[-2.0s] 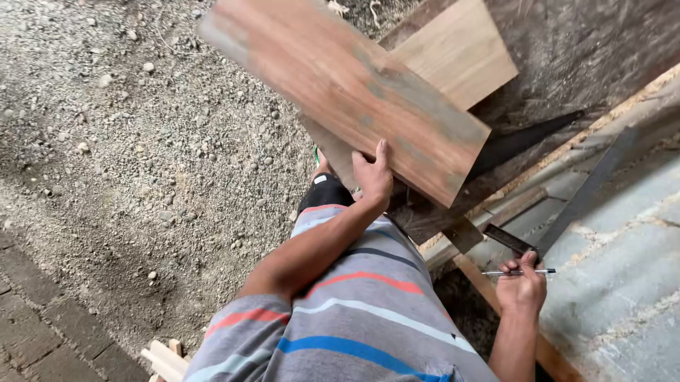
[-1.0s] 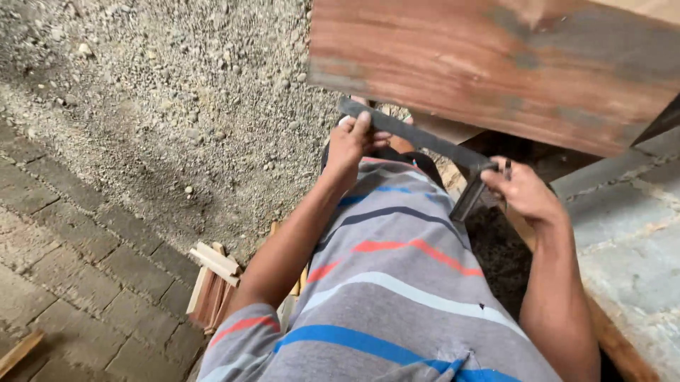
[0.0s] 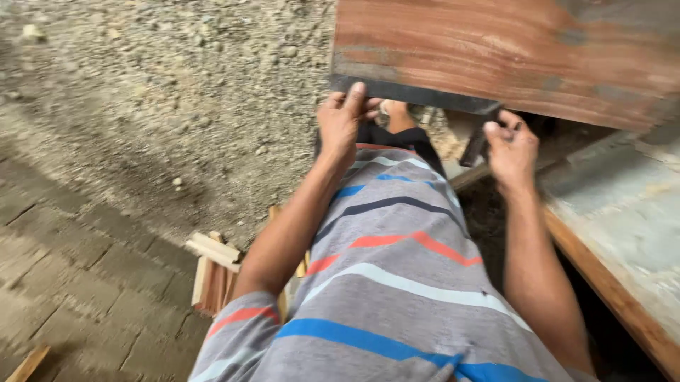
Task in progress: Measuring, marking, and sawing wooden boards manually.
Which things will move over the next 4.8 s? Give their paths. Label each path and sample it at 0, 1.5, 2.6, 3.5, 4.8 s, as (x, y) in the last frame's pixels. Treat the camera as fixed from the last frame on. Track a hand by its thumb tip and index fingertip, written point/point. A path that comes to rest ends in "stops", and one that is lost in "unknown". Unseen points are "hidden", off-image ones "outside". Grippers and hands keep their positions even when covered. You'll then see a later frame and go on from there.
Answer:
metal try square with black handle: (433, 99) (435, 94) (437, 94) (594, 127) (592, 128)
clear ballpoint pen: (508, 129) (555, 142) (559, 136) (663, 151) (654, 144)
left hand: (362, 85)/(360, 95) (368, 80)/(362, 92) (376, 81)/(372, 90) (531, 110)/(529, 126) (540, 115)/(544, 131)
right hand: (488, 124)/(498, 115) (548, 126)/(550, 124) (553, 120)/(554, 120) (650, 150)/(652, 137) (644, 146)/(644, 139)

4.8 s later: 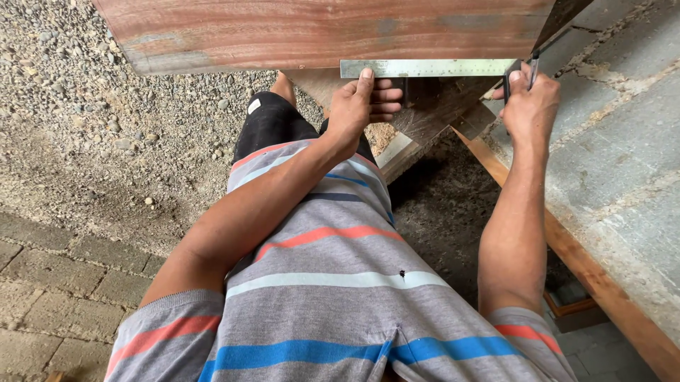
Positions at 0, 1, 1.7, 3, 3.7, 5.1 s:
clear ballpoint pen: (532, 70) (534, 68) (566, 75) (398, 66) (398, 66) (390, 61)
left hand: (368, 68)/(391, 84) (369, 67)/(391, 84) (370, 67)/(397, 81) (365, 70)/(375, 89) (366, 70)/(370, 91) (364, 62)/(377, 95)
right hand: (520, 75)/(523, 66) (518, 70)/(517, 65) (582, 60)/(553, 53) (368, 63)/(372, 63) (371, 63)/(376, 67) (364, 61)/(369, 66)

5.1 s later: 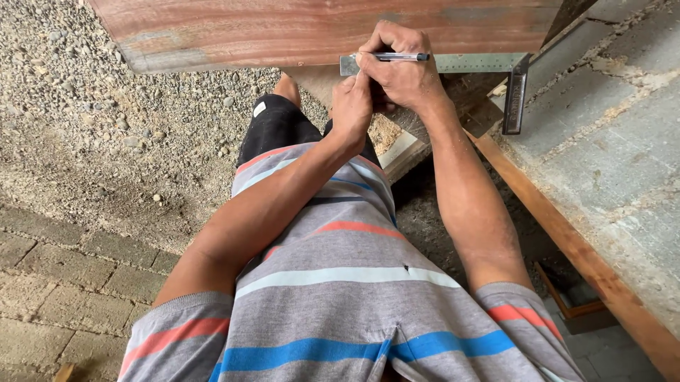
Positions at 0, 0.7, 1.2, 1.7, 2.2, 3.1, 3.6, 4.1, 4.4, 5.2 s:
metal try square with black handle: (457, 64) (453, 66) (442, 64) (308, 84) (254, 76) (252, 76) (253, 74) (255, 73) (249, 70) (262, 69)
clear ballpoint pen: (391, 56) (498, 78) (577, 95) (401, 123) (344, 107) (350, 103) (351, 97) (353, 95) (367, 106) (366, 95)
left hand: (365, 58)/(379, 92) (370, 65)/(396, 80) (364, 61)/(390, 77) (207, 90)/(215, 89) (140, 87)/(147, 85) (142, 87)/(140, 80) (161, 73)/(192, 91) (216, 71)/(246, 86) (215, 68)/(245, 85) (223, 67)/(249, 82)
right hand: (364, 57)/(369, 62) (432, 375)/outside (573, 76)/(575, 57) (370, 117)/(368, 112) (318, 104)/(315, 90) (321, 100)/(324, 67) (325, 102)/(330, 69) (328, 99)/(338, 74) (355, 83)/(344, 74) (348, 75)/(352, 75)

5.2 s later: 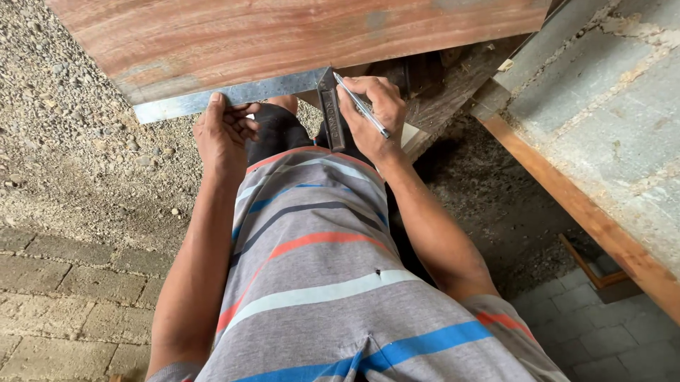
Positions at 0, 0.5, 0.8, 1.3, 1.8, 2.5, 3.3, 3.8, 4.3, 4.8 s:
metal try square with black handle: (255, 90) (256, 91) (259, 90) (258, 92) (309, 86) (449, 53) stops
clear ballpoint pen: (361, 105) (364, 100) (365, 99) (363, 99) (401, 113) (565, 81) (559, 81) (577, 78) (391, 56) (389, 58)
left hand: (217, 94)/(244, 104) (221, 97)/(236, 112) (222, 97)/(236, 112) (223, 97)/(234, 113) (274, 98)/(302, 105) (384, 70)/(403, 80) (386, 68)/(395, 83) (383, 66)/(404, 76) (385, 70)/(384, 93) (383, 73)/(377, 95)
right hand: (341, 87)/(345, 87) (342, 81)/(345, 81) (341, 82)/(346, 79) (342, 83)/(345, 81) (384, 111)/(380, 87) (537, 78)/(537, 55) (532, 79)/(535, 53) (586, 60)/(555, 58) (355, 46)/(382, 62) (355, 46)/(384, 62)

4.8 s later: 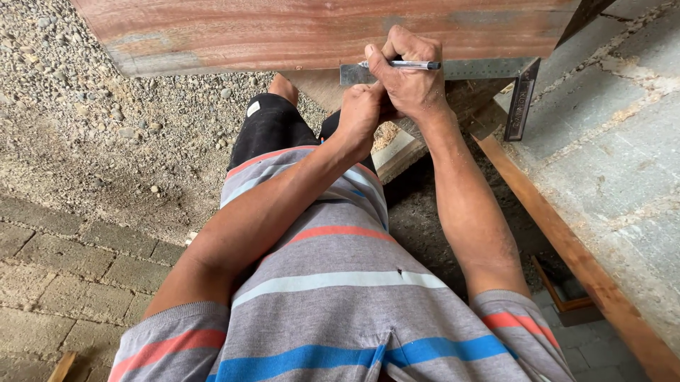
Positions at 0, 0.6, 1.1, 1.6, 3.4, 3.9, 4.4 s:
metal try square with black handle: (461, 70) (461, 69) (453, 70) (484, 71) (483, 60) (478, 60) (475, 61)
clear ballpoint pen: (402, 65) (403, 63) (530, 64) (597, 104) (586, 80) (585, 78) (579, 86)
left hand: (393, 78)/(384, 100) (393, 75)/(385, 99) (395, 74)/(411, 86) (421, 74)/(437, 86) unknown
right hand: (369, 46)/(396, 67) (371, 43)/(394, 65) (514, 44)/(505, 63) (559, 99)/(564, 84) (571, 85)/(570, 70) (573, 79)/(567, 65) (553, 91)/(548, 85)

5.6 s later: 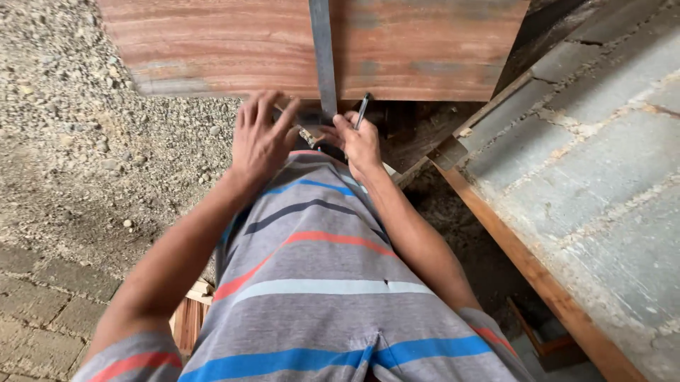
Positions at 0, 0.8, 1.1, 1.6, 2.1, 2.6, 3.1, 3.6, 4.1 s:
metal try square with black handle: (325, 64) (438, 88) (434, 96) (340, 66) (340, 64) (339, 66) (336, 43) (332, 41) (332, 50)
clear ballpoint pen: (361, 111) (426, 156) (425, 153) (368, 105) (367, 106) (366, 106) (394, 117) outside (359, 38)
left hand: (292, 129)/(303, 104) (262, 12)/outside unknown
right hand: (337, 117)/(337, 117) (401, 144)/(402, 142) (402, 143)/(403, 140) (341, 108)/(342, 110) (340, 108)/(339, 105) (340, 110)/(339, 108) (391, 104)/(378, 116) outside (354, 38)/(353, 40)

